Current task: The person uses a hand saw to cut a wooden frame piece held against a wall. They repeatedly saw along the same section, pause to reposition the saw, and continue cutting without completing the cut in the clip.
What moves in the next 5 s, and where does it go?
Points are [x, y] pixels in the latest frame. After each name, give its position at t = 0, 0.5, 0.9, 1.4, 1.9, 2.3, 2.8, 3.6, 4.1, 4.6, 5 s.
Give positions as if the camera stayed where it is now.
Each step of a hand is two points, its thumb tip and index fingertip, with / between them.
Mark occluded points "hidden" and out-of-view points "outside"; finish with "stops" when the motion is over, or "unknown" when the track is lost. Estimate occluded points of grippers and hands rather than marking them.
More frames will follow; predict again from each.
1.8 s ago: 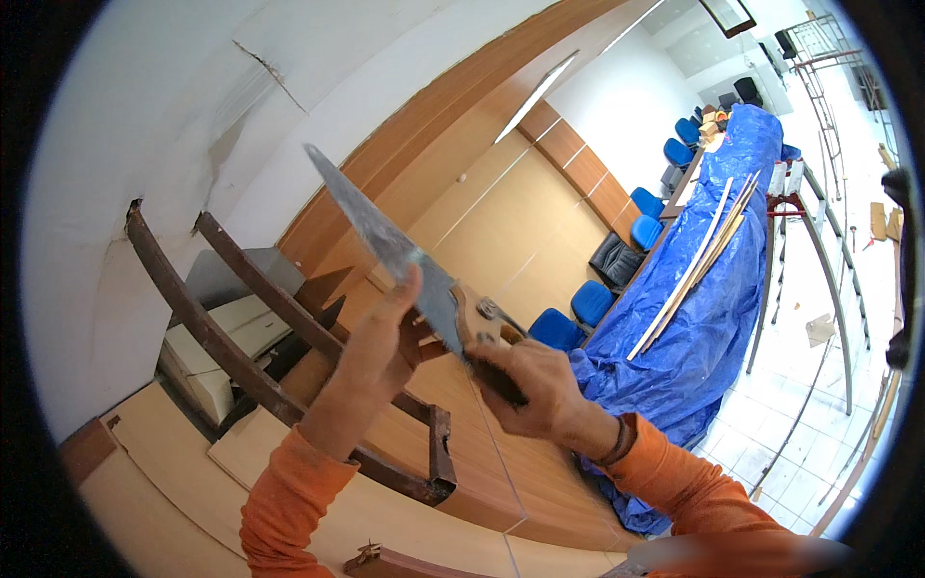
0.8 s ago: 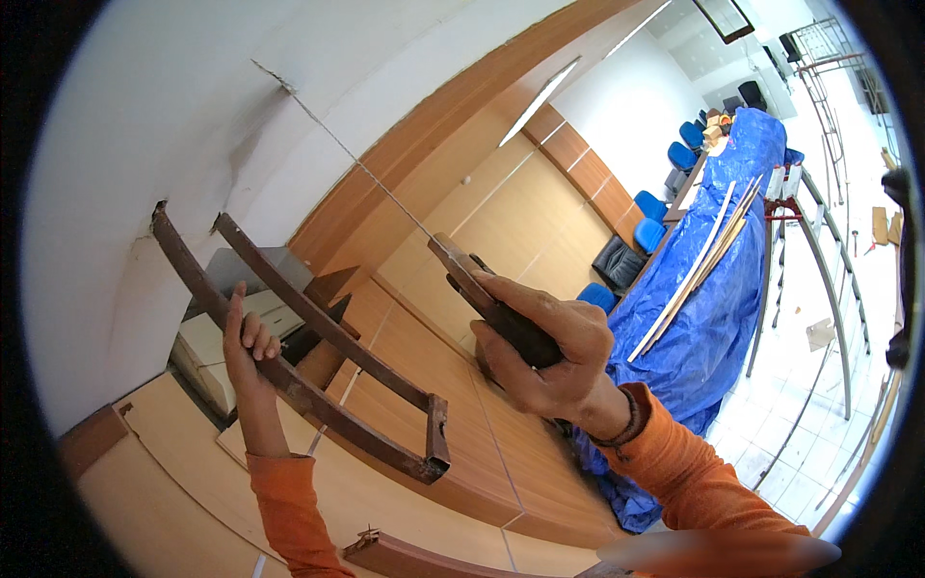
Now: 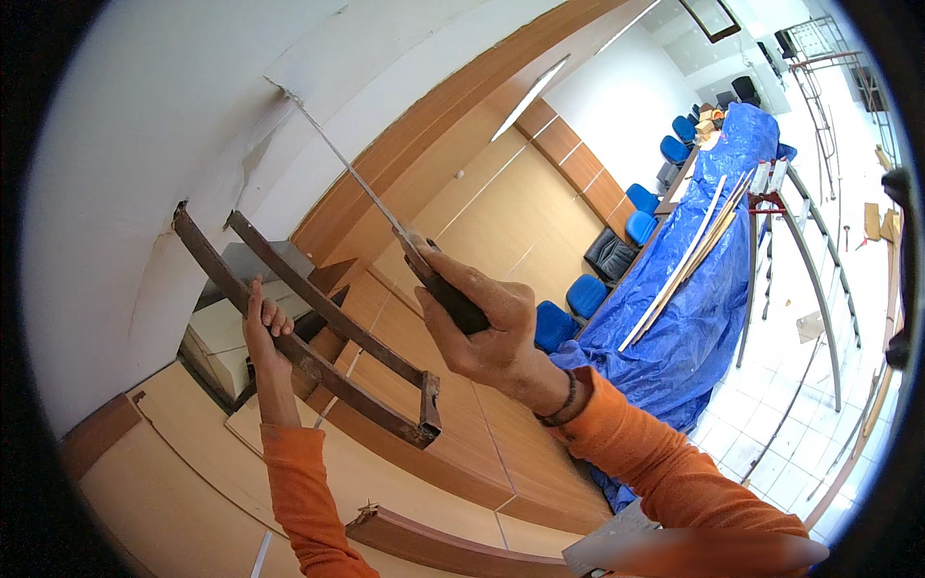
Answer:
hand saw with wooden handle: [376, 199] [361, 182] [354, 172] [344, 171] [346, 167] [349, 179] [341, 174] [341, 176] [341, 189] [355, 182] [370, 196]
right hand: [421, 283]/[418, 238] [408, 268]/[406, 218] [410, 263]/[407, 214] [405, 262]/[399, 217] [406, 255]/[406, 201] [412, 263]/[409, 207] [423, 270]/[417, 219] [431, 268]/[430, 210] [433, 277]/[449, 212] [458, 275]/[472, 222] [457, 290]/[467, 247]

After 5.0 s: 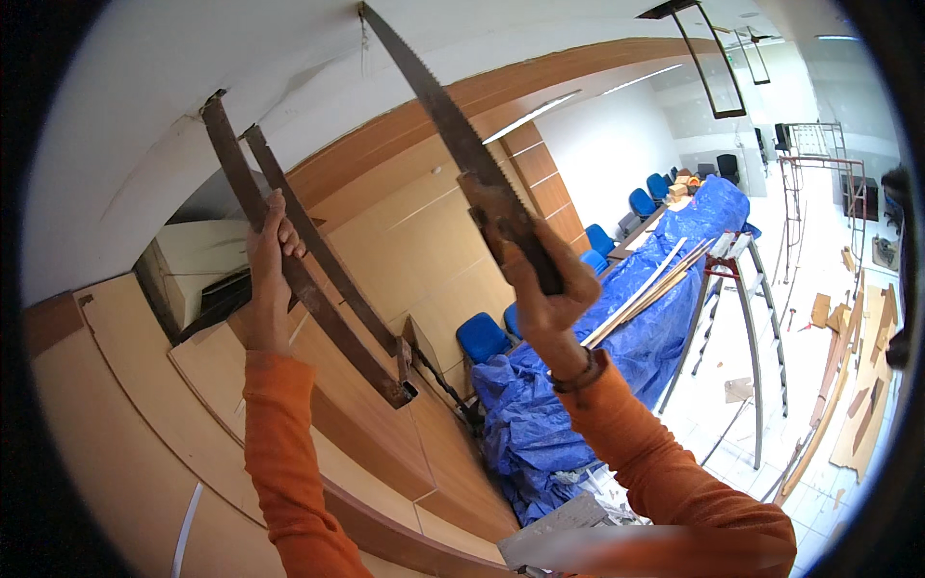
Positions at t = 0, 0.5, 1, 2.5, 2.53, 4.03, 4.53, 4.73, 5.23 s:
hand saw with wooden handle: [462, 142] [441, 130] [482, 190] [400, 191] [398, 187] [373, 117] [382, 84] stops
left hand: [280, 194]/[288, 202] [278, 195]/[288, 192] [282, 193]/[290, 193] [429, 242]/[443, 240] [428, 237]/[442, 234] [259, 116]/[273, 114] [251, 99]/[257, 100] stops
right hand: [512, 242]/[532, 209] [489, 243]/[505, 214] [542, 312]/[558, 285] [500, 343]/[496, 284] [501, 332]/[497, 274] [523, 176]/[475, 127] [527, 122]/[479, 82] stops

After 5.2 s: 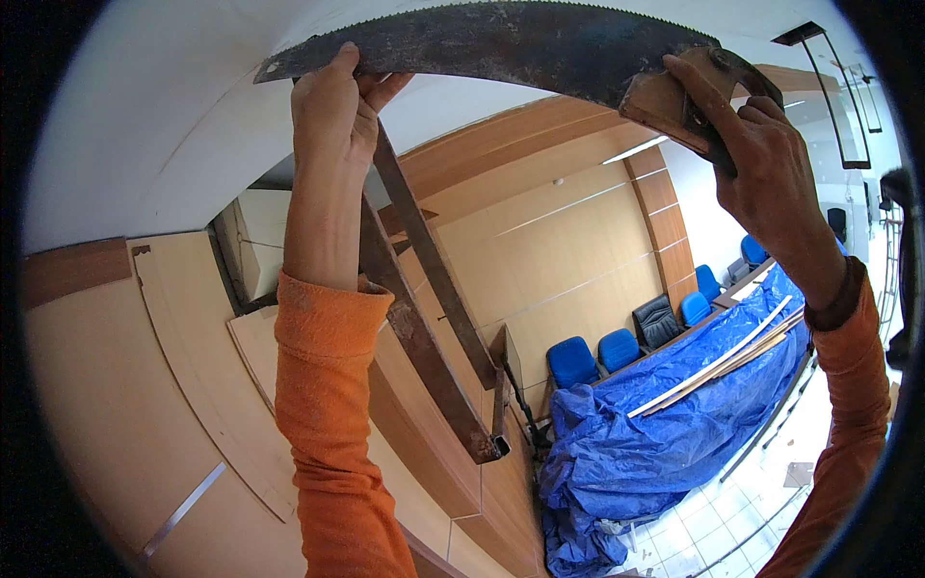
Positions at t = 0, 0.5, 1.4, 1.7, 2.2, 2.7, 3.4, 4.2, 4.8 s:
hand saw with wooden handle: [549, 46] [556, 58] [571, 216] [547, 185] [429, 196] [391, 141] [338, 141] [294, 132] [299, 183]
left hand: [349, 47]/[360, 51] [347, 53]/[364, 59] [548, 67]/[492, 62] [393, 191]/[397, 167] [337, 426]/[347, 383] [260, 315]/[282, 284] [214, 295]/[240, 296] [168, 279]/[185, 294] [183, 373]/[195, 367]
right hand: [714, 136]/[676, 67] [711, 158]/[678, 78] [632, 364]/[609, 336] [588, 381]/[561, 344] [442, 370]/[439, 324] [498, 20]/[490, 33] [434, 18]/[444, 26] [413, 8]/[424, 18] [377, 74]/[398, 72]

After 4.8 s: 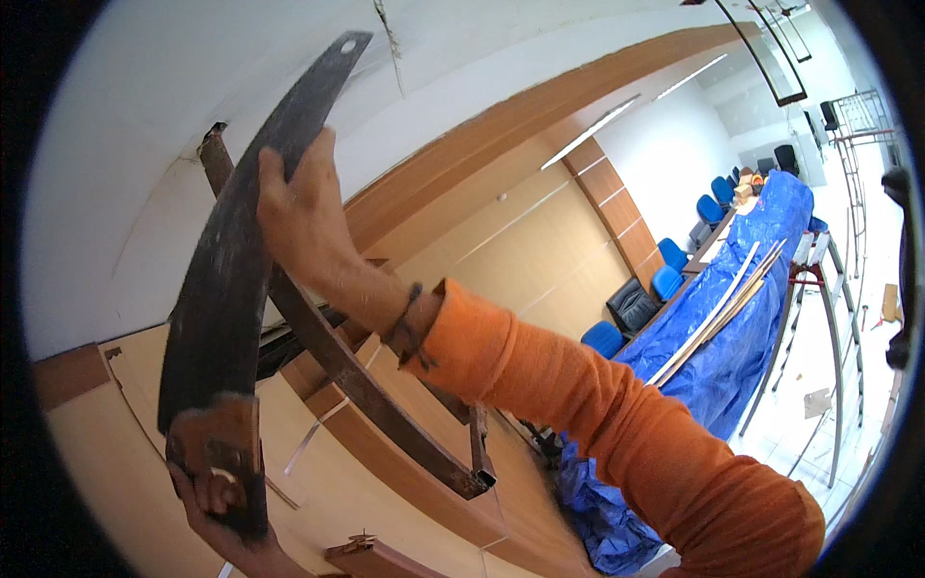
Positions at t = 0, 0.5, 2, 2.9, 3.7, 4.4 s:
hand saw with wooden handle: [228, 275] [243, 233] [197, 270] [255, 218] [201, 275] [249, 220]
left hand: [174, 467]/[184, 460] [171, 401]/[187, 405] [144, 434]/[160, 454] [170, 388]/[189, 406] [160, 443]/[174, 454] [167, 396]/[186, 403]
right hand: [274, 153]/[295, 144] [308, 100]/[329, 98] [289, 63]/[309, 57] [355, 23]/[374, 21] [294, 61]/[314, 59] [352, 24]/[369, 27]

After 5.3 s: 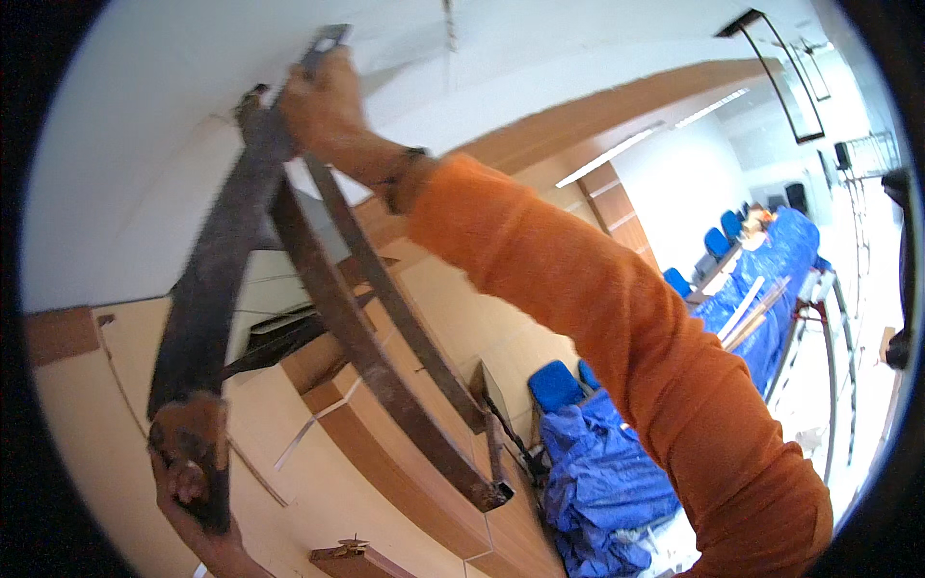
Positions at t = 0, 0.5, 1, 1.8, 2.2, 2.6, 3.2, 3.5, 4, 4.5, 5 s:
hand saw with wooden handle: [211, 275] [240, 233] [295, 184] [272, 188] [265, 188] [198, 236] [246, 211] [267, 204] [250, 199] stops
left hand: [147, 468]/[158, 430] [158, 442]/[168, 422] [175, 370]/[192, 382] [153, 379]/[174, 396] [143, 370]/[166, 405] [118, 412]/[130, 406] [146, 448]/[163, 425] [150, 397]/[172, 433] [127, 386]/[147, 413] [120, 378]/[136, 396] [123, 378]/[142, 398]
right hand: [285, 78]/[310, 69] [344, 48]/[361, 49] [417, 1]/[430, 13] outside/[426, 9] [409, 3]/[425, 11] [351, 20]/[354, 37] [377, 9]/[392, 15] [395, 9]/[407, 16] [406, 0]/[413, 8] [411, 5]/[419, 15] outside/[406, 5]

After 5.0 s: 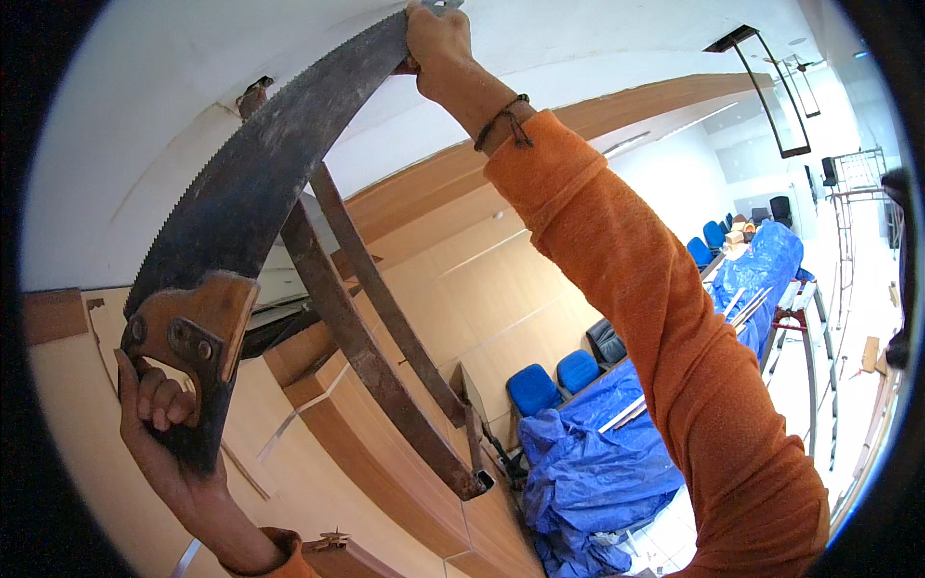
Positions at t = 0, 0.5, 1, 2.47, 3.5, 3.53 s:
hand saw with wooden handle: [250, 181] [243, 175] [254, 174] [283, 212] [382, 220] [386, 222]
left hand: [116, 356]/[134, 377] [106, 355]/[127, 387] [119, 351]/[140, 386] [167, 438]/[208, 470] [316, 459]/[352, 414] [328, 459]/[357, 414]
right hand: [404, 4]/[406, 10] [381, 32]/[387, 24] [403, 34]/[408, 19] [376, 33]/[383, 39] [455, 413]/[451, 347] [464, 409]/[455, 346]

